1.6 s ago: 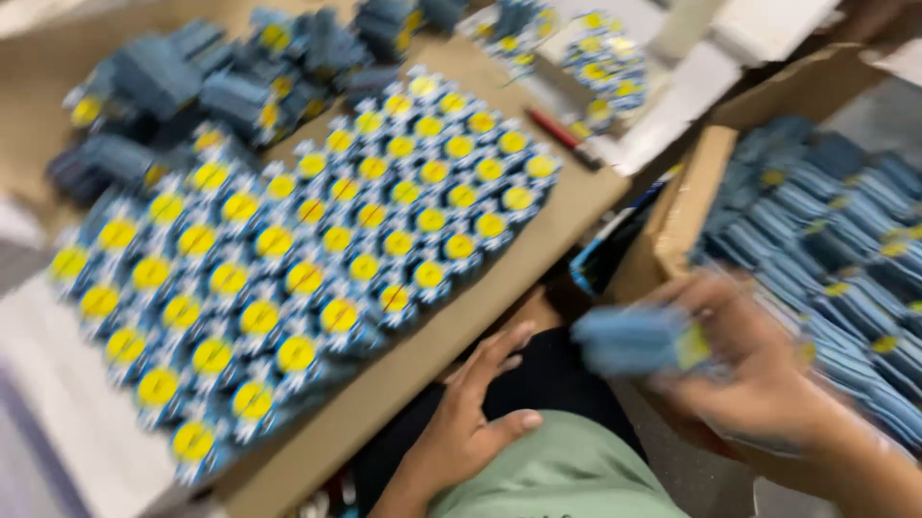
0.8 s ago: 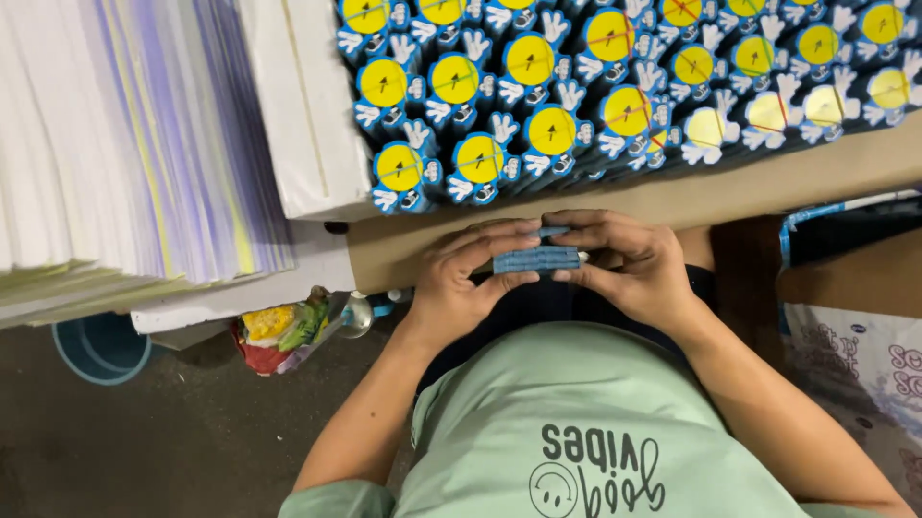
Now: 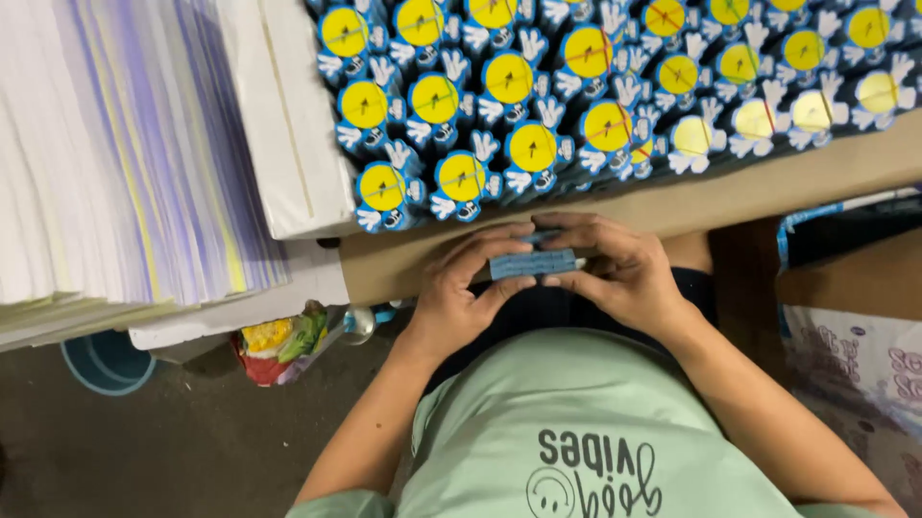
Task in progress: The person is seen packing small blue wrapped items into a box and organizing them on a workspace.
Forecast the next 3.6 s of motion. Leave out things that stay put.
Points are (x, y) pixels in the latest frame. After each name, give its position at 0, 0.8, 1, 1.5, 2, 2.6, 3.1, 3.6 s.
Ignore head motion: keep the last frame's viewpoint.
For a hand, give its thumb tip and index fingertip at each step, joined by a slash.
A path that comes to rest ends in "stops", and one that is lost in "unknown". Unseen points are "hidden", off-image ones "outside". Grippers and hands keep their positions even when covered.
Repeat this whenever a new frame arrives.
bundle of blue and yellow clock cutouts: (533, 262) (532, 262) (534, 266) (528, 272) (517, 271) (521, 264) (528, 269) (542, 290)
left hand: (533, 284)/(527, 251) (534, 280)/(529, 247) (533, 282)/(529, 251) (515, 307)/(511, 247) (516, 315)/(491, 237) (513, 299)/(491, 234) (516, 299)/(510, 249) (501, 316)/(510, 261)
right hand: (553, 281)/(552, 254) (552, 280)/(551, 249) (551, 284)/(549, 252) (550, 294)/(546, 246) (546, 290)/(532, 249) (540, 288)/(538, 236) (538, 291)/(534, 245) (543, 337)/(563, 252)

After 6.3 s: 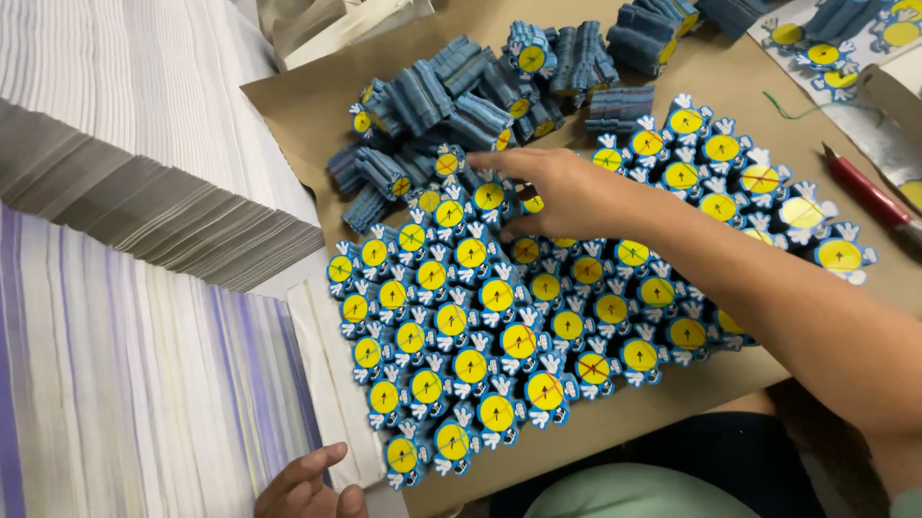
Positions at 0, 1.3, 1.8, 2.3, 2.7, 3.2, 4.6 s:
bundle of blue and yellow clock cutouts: (490, 199) (455, 169) (455, 169) hidden hidden hidden hidden
bundle of blue and yellow clock cutouts: hidden hidden outside outside (524, 440) (530, 438) (525, 453)

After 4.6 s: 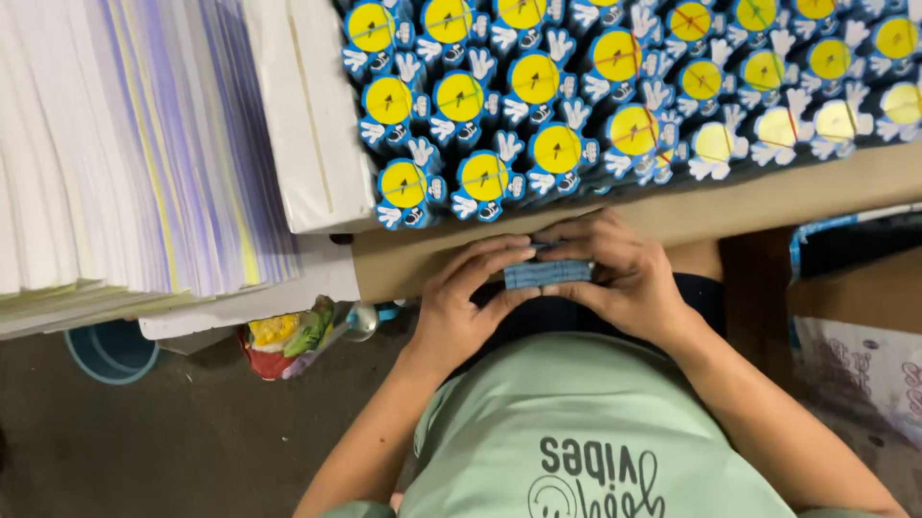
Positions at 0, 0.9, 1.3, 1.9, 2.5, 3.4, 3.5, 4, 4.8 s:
bundle of blue and yellow clock cutouts: (547, 270) (537, 243) (543, 253) (541, 261) (542, 256) (544, 253) (545, 263) (551, 252) (597, 323)
left hand: (532, 291)/(529, 253) (524, 276)/(490, 213) (514, 289)/(508, 220) (536, 288)/(536, 255) (532, 276)/(527, 246) (533, 293)/(530, 227) (532, 289)/(530, 225) (535, 280)/(534, 224) (542, 325)/(578, 283)
right hand: (548, 284)/(549, 249) (554, 281)/(563, 220) (563, 281)/(560, 234) (553, 283)/(550, 245) (552, 271)/(550, 238) (559, 281)/(557, 230) (559, 283)/(557, 229) (560, 276)/(559, 222) (627, 374)/(624, 260)

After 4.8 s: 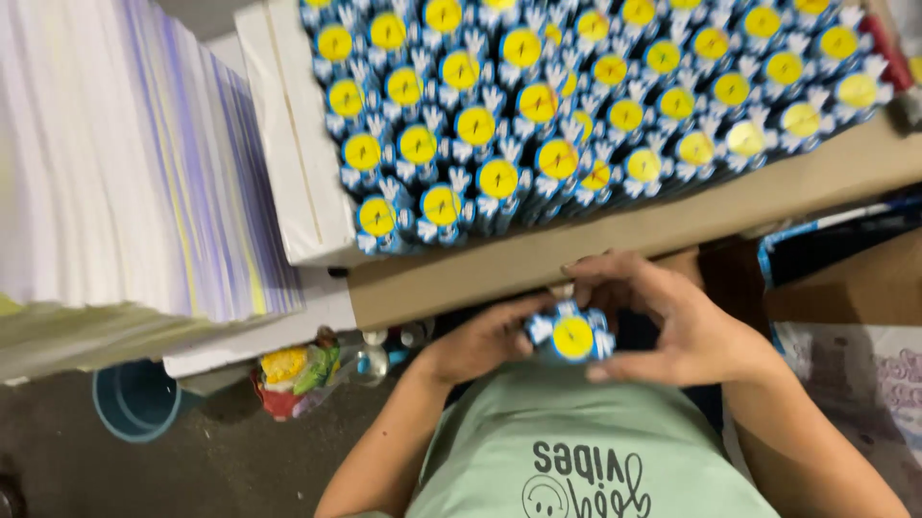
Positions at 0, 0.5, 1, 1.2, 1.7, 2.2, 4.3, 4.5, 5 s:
bundle of blue and yellow clock cutouts: (569, 334) (705, 174) (584, 12) (568, 20) (563, 22) (555, 18) hidden hidden hidden
bundle of blue and yellow clock cutouts: hidden hidden hidden hidden hidden hidden (846, 285) (563, 265) (520, 268)
left hand: (524, 344)/(555, 303) (562, 328)/(624, 306) (587, 339)/(617, 316) (590, 330)/(621, 310) (599, 331)/(630, 311) (599, 340)/(632, 316) (639, 368)/(643, 278) (548, 311)/(535, 254) (505, 291)/(498, 259)
right hand: (594, 375)/(577, 273) (702, 244)/(727, 103) (561, 64)/outside (574, 73)/outside (580, 67)/outside (570, 90)/outside (763, 337)/(799, 260) (592, 293)/(598, 237) (539, 283)/(536, 256)

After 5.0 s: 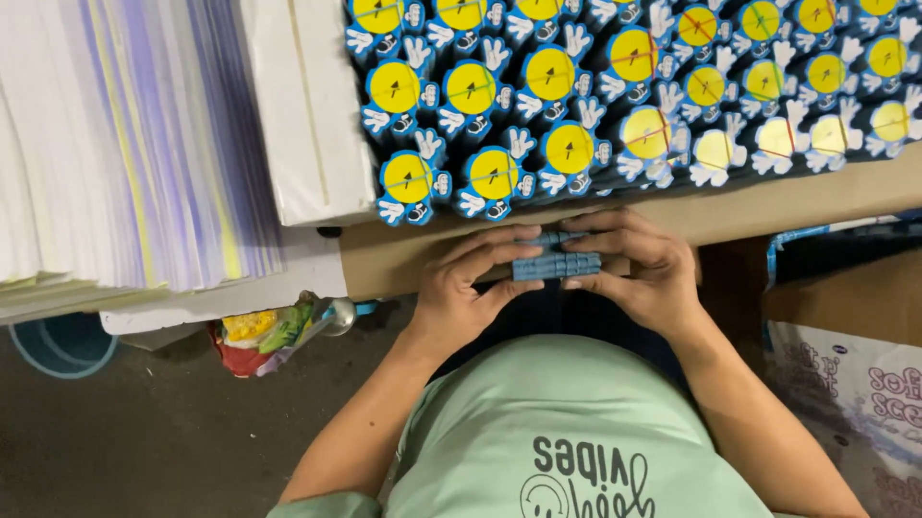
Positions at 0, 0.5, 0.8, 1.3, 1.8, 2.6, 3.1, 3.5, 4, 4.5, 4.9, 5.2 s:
bundle of blue and yellow clock cutouts: (556, 260) (544, 252) (544, 250) (548, 262) (545, 262) (544, 258) (546, 260) (545, 250) (543, 246) (556, 261) stops
left hand: (537, 285)/(537, 248) (512, 282)/(513, 241) (520, 284)/(522, 245) (533, 278)/(530, 243) (538, 279)/(539, 239) (546, 281)/(542, 245) (536, 297)/(527, 237) (530, 289)/(505, 219) (517, 285)/(523, 218) (538, 278)/(533, 231) stops
right hand: (572, 279)/(575, 248) (573, 281)/(574, 242) (568, 279)/(569, 239) (561, 276)/(566, 247) (558, 278)/(562, 249) (567, 279)/(568, 244) (566, 296)/(575, 230) (556, 295)/(568, 220) (570, 281)/(570, 236) (567, 288)/(573, 230) (562, 279)/(567, 230) (558, 281)/(566, 230)

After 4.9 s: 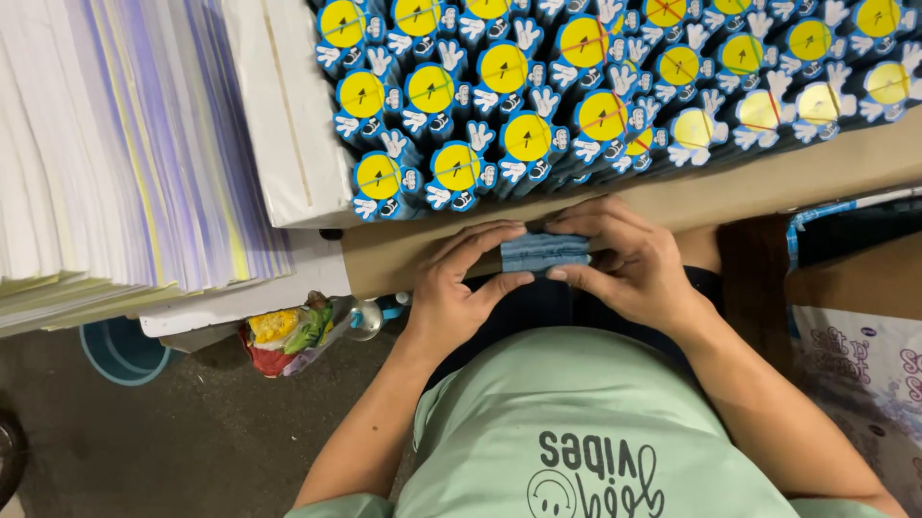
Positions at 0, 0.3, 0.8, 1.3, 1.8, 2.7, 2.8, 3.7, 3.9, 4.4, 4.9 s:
bundle of blue and yellow clock cutouts: (545, 252) (542, 251) (541, 245) (557, 257) (713, 321) (679, 319) (684, 318) (680, 323) (680, 323) (648, 277) (644, 254)
red craft knife: hidden hidden hidden hidden outside hidden hidden (800, 338) (803, 342) outside outside
left hand: (529, 279)/(519, 229) (530, 276)/(518, 226) (534, 275)/(524, 225) (548, 283)/(520, 233) (724, 371)/(730, 252) (678, 366)/(714, 276) (677, 365)/(720, 277) (674, 367)/(720, 286) (672, 367)/(719, 285) (635, 313)/(656, 231) (607, 273)/(652, 219)
right hand: (555, 273)/(555, 226) (552, 276)/(555, 225) (549, 272)/(550, 221) (562, 284)/(563, 237) (791, 332)/(782, 314) unknown

